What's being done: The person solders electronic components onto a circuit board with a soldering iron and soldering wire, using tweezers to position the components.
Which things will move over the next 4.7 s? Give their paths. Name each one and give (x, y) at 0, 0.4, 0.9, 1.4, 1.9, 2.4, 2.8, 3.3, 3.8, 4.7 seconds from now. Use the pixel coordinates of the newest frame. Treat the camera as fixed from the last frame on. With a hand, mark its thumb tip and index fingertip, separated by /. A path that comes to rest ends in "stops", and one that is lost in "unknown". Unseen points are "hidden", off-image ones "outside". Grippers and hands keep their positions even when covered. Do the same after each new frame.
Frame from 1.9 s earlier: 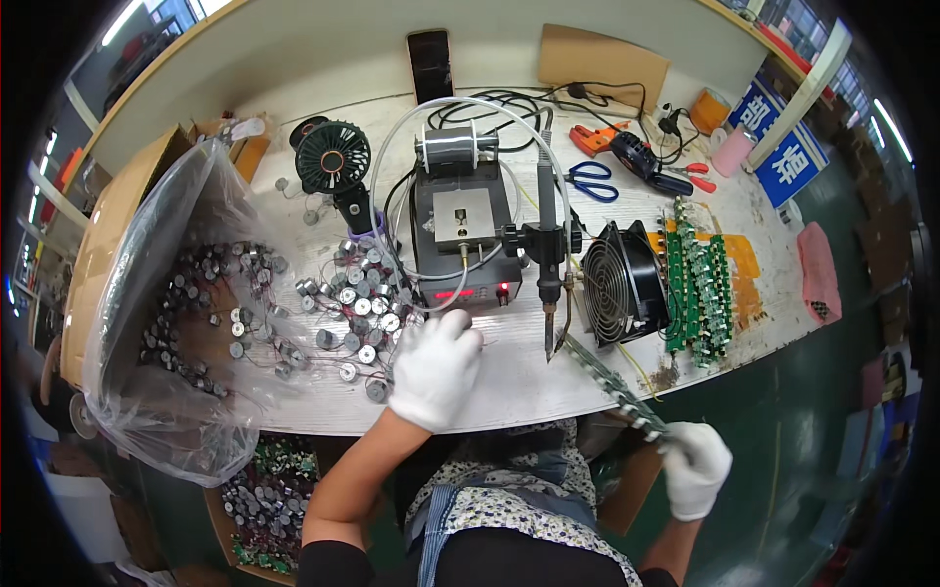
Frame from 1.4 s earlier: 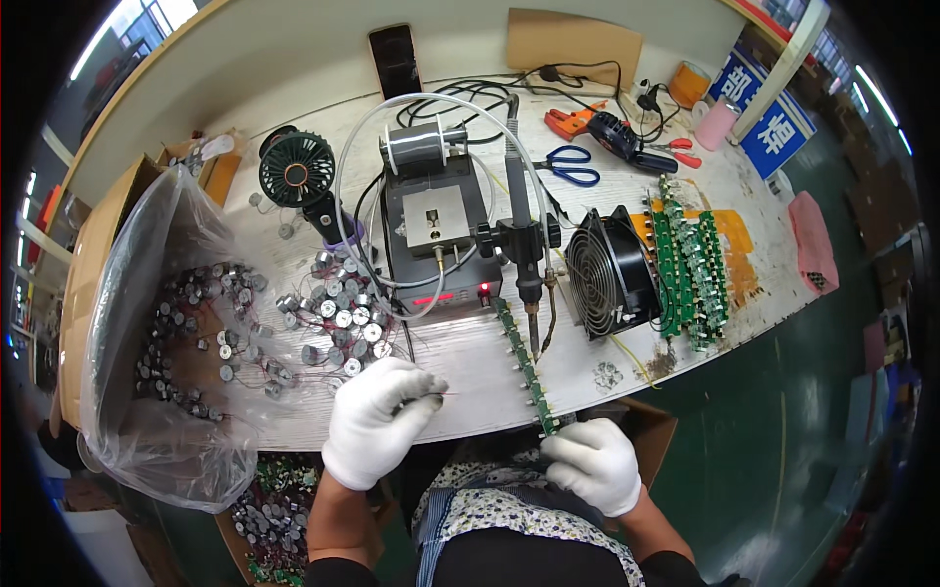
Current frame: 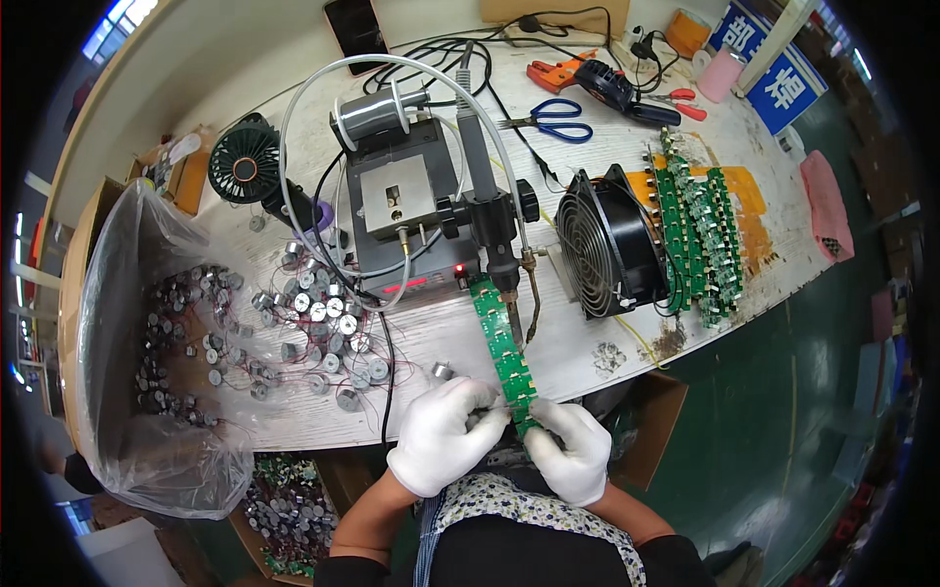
long green circuit board strip: (504, 352) (508, 355) (540, 373) (526, 301) (527, 266) (530, 257) (540, 250) (532, 258) (524, 265) (536, 257)
left hand: (501, 412)/(491, 405) (506, 412)/(494, 410) (498, 394)/(491, 391) (497, 380)/(494, 379) (499, 374)/(491, 370) (501, 363)/(493, 363) (502, 358)/(495, 355) (501, 364)/(494, 357) (500, 376)/(488, 368) (503, 367)/(488, 362)
right hand: (533, 431)/(538, 405) (540, 433)/(552, 403) (599, 435)/(571, 413) (535, 394)/(545, 341) (535, 380)/(545, 313) (539, 369)/(547, 303) (538, 373)/(551, 304) (533, 373)/(549, 309) (530, 382)/(539, 322) (530, 380)/(546, 324)

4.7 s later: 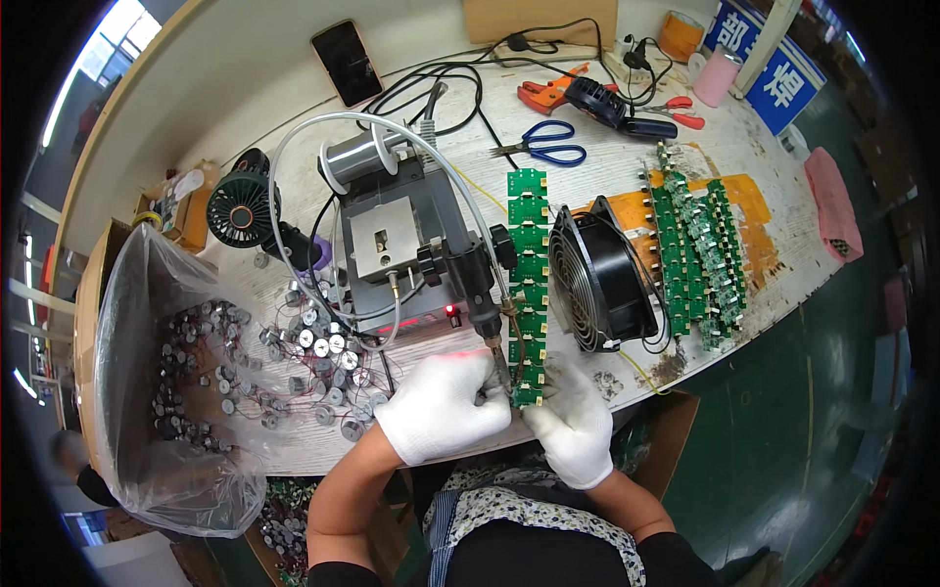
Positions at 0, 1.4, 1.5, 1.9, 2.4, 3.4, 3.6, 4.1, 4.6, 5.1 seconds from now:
long green circuit board strip: (529, 289) (529, 345) (526, 346) (517, 346) (513, 343) (512, 346) (512, 345) (530, 343) (523, 324) (528, 309)
small round wired motor: hidden (361, 379) (361, 379) (351, 362) hidden hidden hidden hidden hidden hidden
left hand: (497, 400)/(484, 395) (420, 419)/(416, 419) (388, 408)/(381, 407) (369, 381)/(355, 370) (417, 397)/(413, 384) (489, 421)/(486, 410) (495, 417)/(487, 408) (497, 412)/(493, 410) (495, 405)/(494, 406) (497, 391)/(491, 391)
right hand: (525, 411)/(541, 355) (538, 425)/(536, 406) (537, 424)/(533, 405) (536, 421)/(532, 402) (534, 423)/(530, 402) (525, 427)/(518, 402) (524, 432)/(517, 407) (529, 438)/(547, 382) (523, 431)/(540, 367) (522, 419)/(545, 354)

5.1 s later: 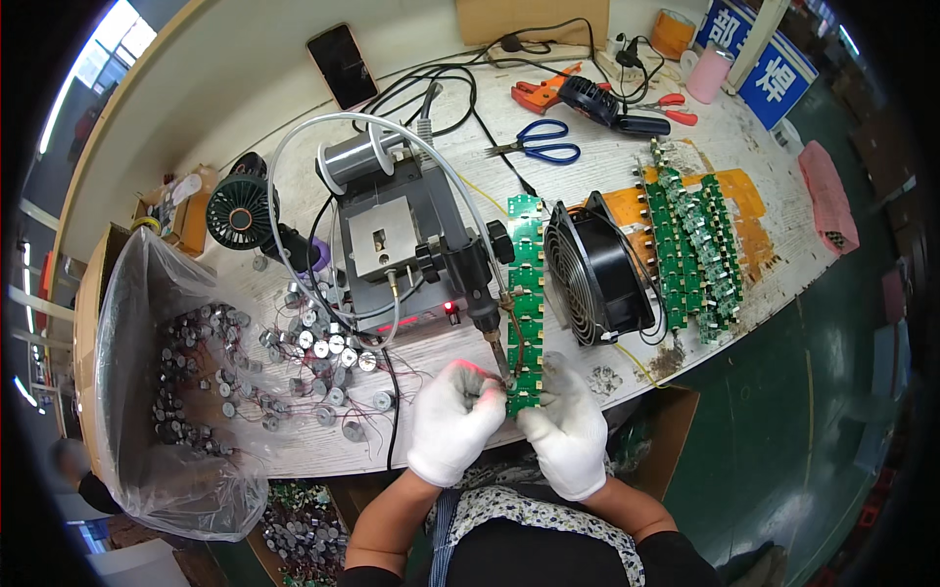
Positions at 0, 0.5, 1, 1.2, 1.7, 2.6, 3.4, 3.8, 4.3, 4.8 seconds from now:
long green circuit board strip: (526, 305) (522, 314) (519, 316) (517, 316) (522, 309) (513, 331) (531, 335) (530, 333) (529, 339) (527, 343)
left hand: (497, 388)/(490, 388) (494, 389)/(486, 390) (496, 396)/(488, 395) (495, 396)/(484, 394) (498, 395)/(484, 392) (496, 401)/(490, 400) (399, 384)/(401, 378) (405, 387)/(407, 379) (397, 381)/(394, 374) (435, 385)/(427, 376)
right hand: (522, 415)/(543, 350) (519, 418)/(537, 355) (522, 421)/(533, 359) (522, 420)/(531, 360) (522, 421)/(535, 364) (524, 423)/(533, 363) (539, 418)/(554, 365) (541, 419)/(554, 365) (541, 425)/(549, 372) (535, 426)/(545, 375)

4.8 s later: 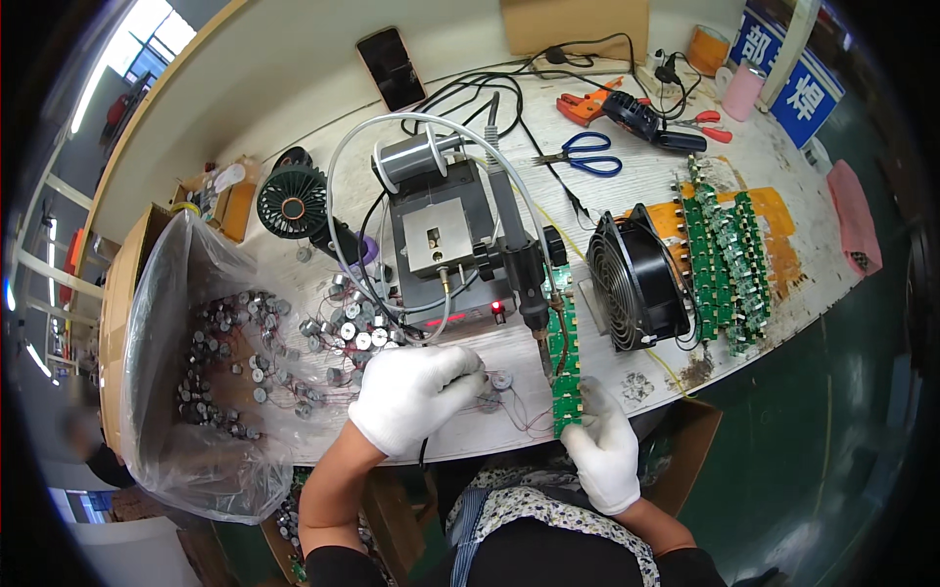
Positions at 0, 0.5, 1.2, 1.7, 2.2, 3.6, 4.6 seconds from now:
left hand: (477, 381)/(470, 372) (504, 405)/(502, 395) (530, 412)/(523, 403) (532, 409)/(525, 410) (526, 400)/(523, 405) (531, 398)/(526, 400) (530, 383)/(525, 391)
right hand: (567, 428)/(580, 379) (565, 432)/(569, 398) (564, 434)/(566, 401) (560, 434)/(556, 407) (560, 442)/(567, 407) (554, 439)/(566, 402) (551, 433)/(566, 393)

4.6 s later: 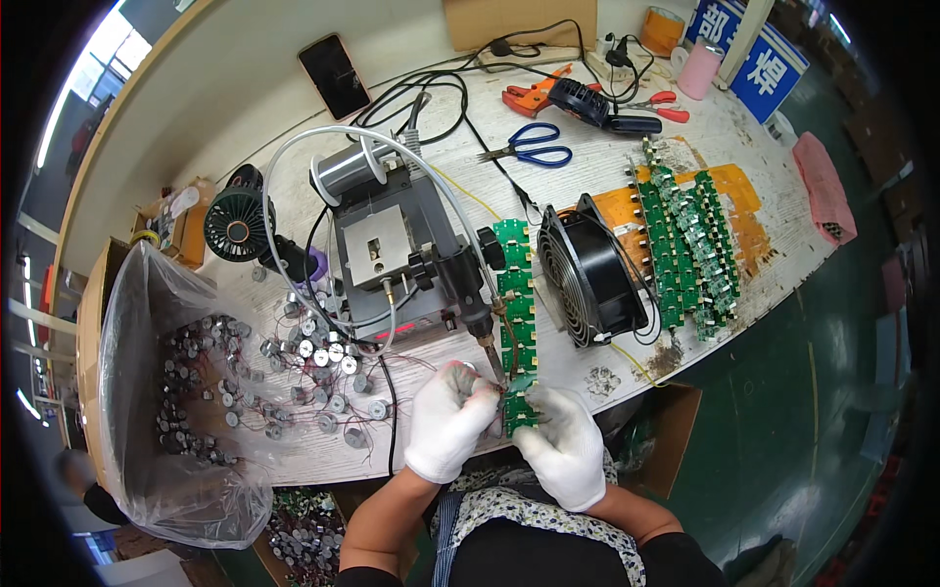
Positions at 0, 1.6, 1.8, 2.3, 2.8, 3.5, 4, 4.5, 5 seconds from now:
long green circuit board strip: (517, 329) (515, 337) (514, 337) (516, 338) (512, 346) (512, 339) (516, 334) (515, 339) (520, 356)
right hand: (518, 435)/(529, 394) (521, 441)/(529, 401) (517, 439)/(528, 399) (518, 444)/(527, 401) (519, 440)/(523, 399) (521, 436)/(522, 392) (524, 436)/(528, 390) (523, 434)/(529, 385) (533, 433)/(548, 359)

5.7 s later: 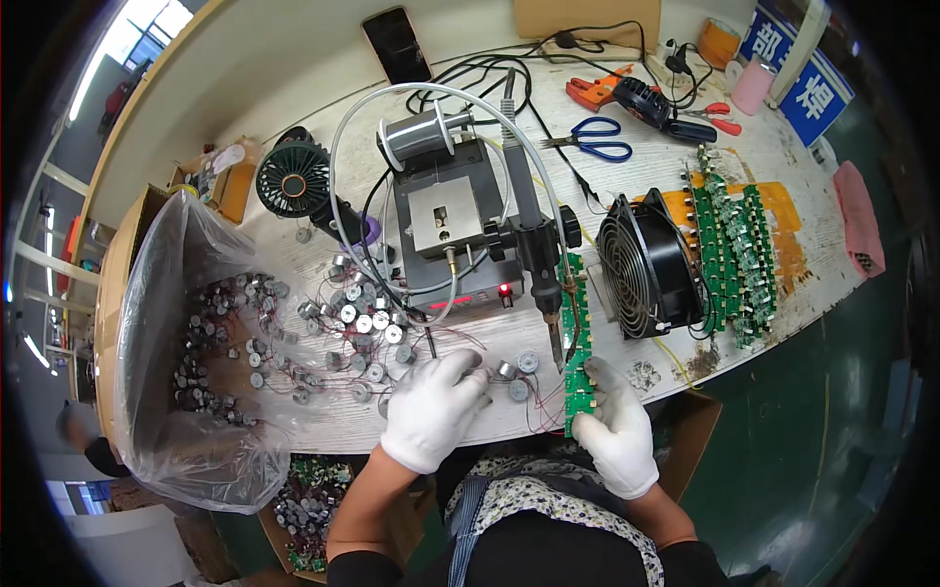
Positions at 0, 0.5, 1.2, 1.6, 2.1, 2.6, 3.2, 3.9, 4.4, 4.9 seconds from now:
long green circuit board strip: (577, 345) (573, 346) (556, 350) (554, 351) (561, 355) (561, 346) stops
small round wired motor: (418, 374) (418, 369) (470, 371) (476, 372) hidden hidden hidden hidden hidden hidden
left hand: (482, 397)/(484, 374) (405, 359)/(407, 352) (529, 396)/(521, 390) (533, 406)/(527, 405) (533, 392)/(525, 385) (538, 383)/(531, 385) (543, 374)/(532, 374) (542, 381)/(530, 381) stops
right hand: (581, 418)/(589, 361) (573, 422)/(581, 373) (557, 434)/(565, 382) (556, 437)/(559, 385) (559, 439)/(576, 379) (559, 434)/(574, 376) (561, 428)/(579, 370) (556, 432)/(576, 376) (555, 435)/(575, 379) (559, 436)/(581, 382)

